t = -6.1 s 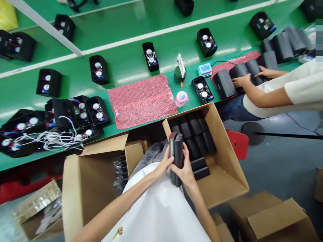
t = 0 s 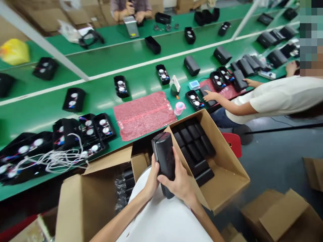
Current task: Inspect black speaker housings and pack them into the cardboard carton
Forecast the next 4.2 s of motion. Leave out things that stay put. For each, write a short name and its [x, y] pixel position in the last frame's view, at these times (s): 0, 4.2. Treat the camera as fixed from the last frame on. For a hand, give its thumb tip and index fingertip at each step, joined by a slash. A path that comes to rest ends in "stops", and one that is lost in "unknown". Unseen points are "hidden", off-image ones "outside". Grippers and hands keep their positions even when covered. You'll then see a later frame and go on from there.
left hand: [156, 161]/[158, 149] [81, 205]/[160, 182]

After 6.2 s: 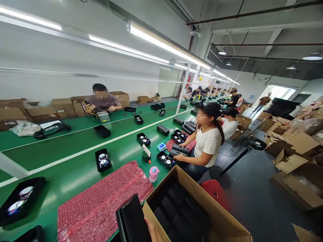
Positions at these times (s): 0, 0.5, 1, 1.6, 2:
black speaker housing panel: outside outside [191, 217] [190, 214] hidden

